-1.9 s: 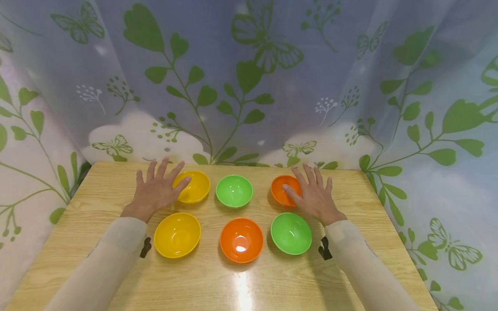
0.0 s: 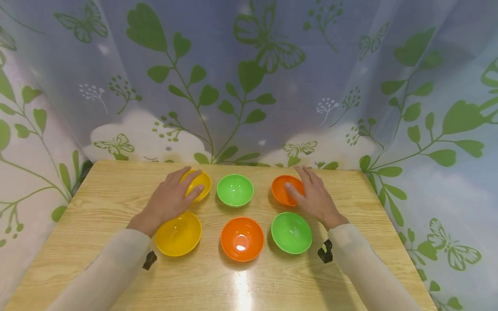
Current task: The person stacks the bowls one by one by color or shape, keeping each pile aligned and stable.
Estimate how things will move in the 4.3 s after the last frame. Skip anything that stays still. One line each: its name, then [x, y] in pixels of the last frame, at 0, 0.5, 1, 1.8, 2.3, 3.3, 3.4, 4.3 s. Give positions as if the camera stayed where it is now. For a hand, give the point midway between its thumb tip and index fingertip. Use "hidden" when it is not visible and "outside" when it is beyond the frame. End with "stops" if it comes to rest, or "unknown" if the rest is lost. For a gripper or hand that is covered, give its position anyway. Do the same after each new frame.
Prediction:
left hand: [204, 178] [214, 186] [222, 196] [229, 207] [230, 212] [230, 219] stops

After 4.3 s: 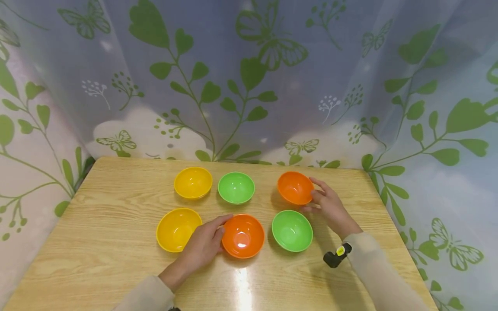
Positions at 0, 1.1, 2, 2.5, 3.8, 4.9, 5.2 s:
orange plastic bowl: [296, 187] [289, 189] [272, 206] [263, 215] [249, 228] [245, 232] [244, 233]
right hand: [308, 183] [301, 181] [285, 195] [277, 201] [263, 211] [260, 216] [260, 217]

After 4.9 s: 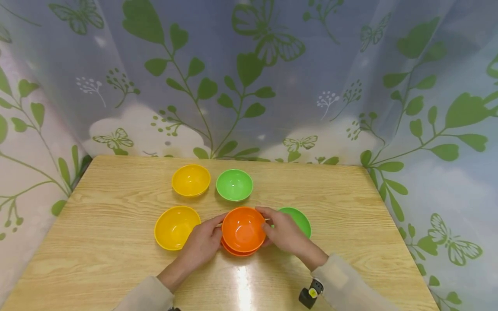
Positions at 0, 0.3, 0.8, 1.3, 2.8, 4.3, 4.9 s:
right hand: [259, 213] [258, 215] [257, 216] [256, 216] [254, 218] [291, 198] [301, 201]

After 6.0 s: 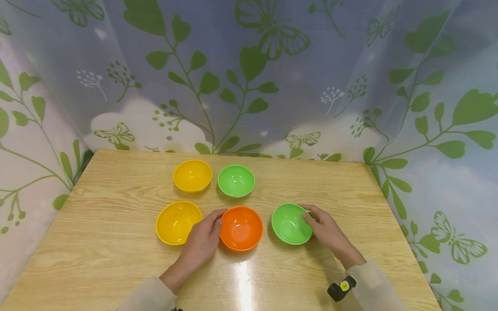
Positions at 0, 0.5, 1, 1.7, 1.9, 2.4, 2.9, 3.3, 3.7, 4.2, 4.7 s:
green plastic bowl: [292, 224] [290, 220] [286, 212] [273, 213] [269, 214] [260, 218] [251, 222] [248, 223] [244, 223] stops
right hand: [298, 207] [298, 205] [296, 198] [284, 196] [280, 197] [270, 200] [263, 203] [260, 204] [257, 205] stops

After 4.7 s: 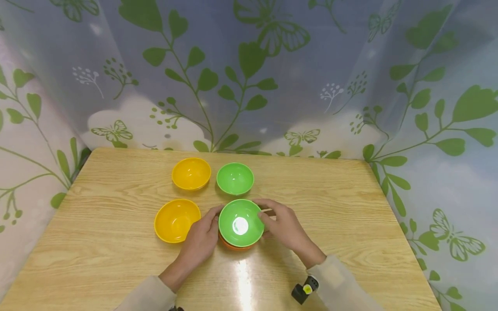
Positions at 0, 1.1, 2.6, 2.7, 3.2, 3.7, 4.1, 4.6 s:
right hand: [255, 205] [255, 210] [256, 210] [256, 210] [256, 208] [259, 202] [262, 194] [262, 186]

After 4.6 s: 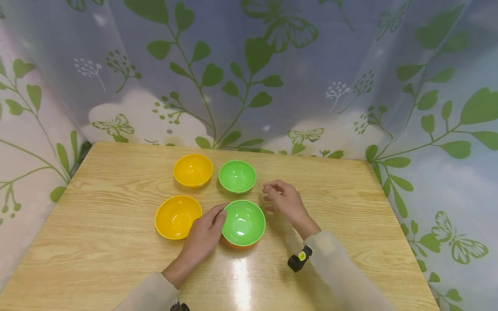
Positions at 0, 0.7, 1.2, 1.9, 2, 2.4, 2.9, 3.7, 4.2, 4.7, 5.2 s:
green plastic bowl: [237, 176] [237, 176] [237, 176] [237, 176] [238, 176] [238, 176] [239, 178] [248, 172] [248, 182] [249, 193] [252, 200]
right hand: [265, 185] [264, 178] [261, 173] [255, 171] [254, 172] [253, 172] [256, 172] [264, 166] [265, 172] [266, 180] [266, 187]

